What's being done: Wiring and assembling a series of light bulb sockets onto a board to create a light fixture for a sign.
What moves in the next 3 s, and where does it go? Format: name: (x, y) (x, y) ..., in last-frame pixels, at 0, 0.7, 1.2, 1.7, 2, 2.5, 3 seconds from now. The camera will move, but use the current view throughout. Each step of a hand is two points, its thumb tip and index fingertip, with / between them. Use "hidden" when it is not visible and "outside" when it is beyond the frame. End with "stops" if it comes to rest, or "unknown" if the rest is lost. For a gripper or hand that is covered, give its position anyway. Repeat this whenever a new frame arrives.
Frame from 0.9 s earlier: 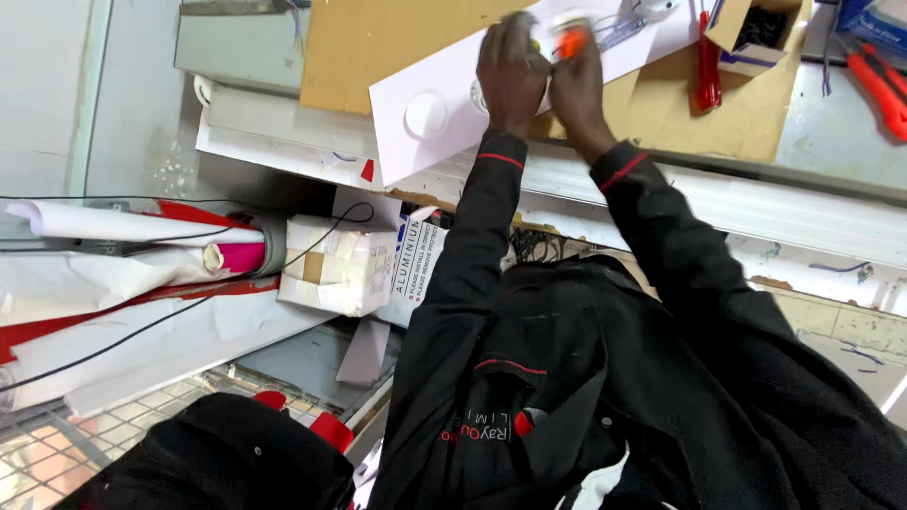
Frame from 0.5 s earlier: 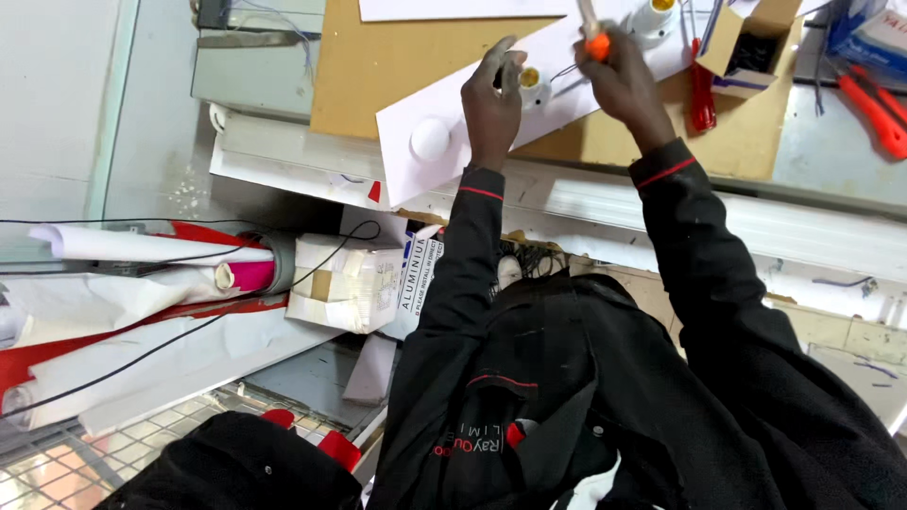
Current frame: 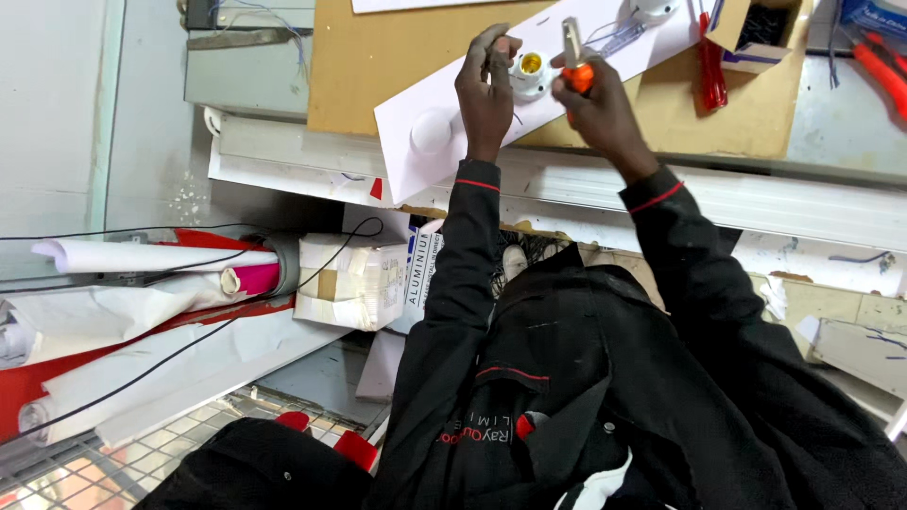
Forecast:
orange-handled pliers: (575, 68) (539, 112) (545, 104) (544, 78) (555, 76) (522, 84) (526, 84)
short thin black wire: hidden hidden hidden (506, 82) (511, 62) (463, 71) (465, 76)
left hand: (501, 46)/(507, 29) (481, 56)/(494, 44) (482, 70)/(475, 65) (500, 99)/(510, 83) (509, 72)/(497, 43) (504, 84)/(495, 55) (506, 83)/(498, 78)
right hand: (553, 85)/(552, 68) (514, 112)/(514, 119) (512, 118)/(523, 115) (520, 89)/(520, 86) (540, 97)/(542, 79) (514, 101)/(523, 80) (522, 105)/(527, 96)

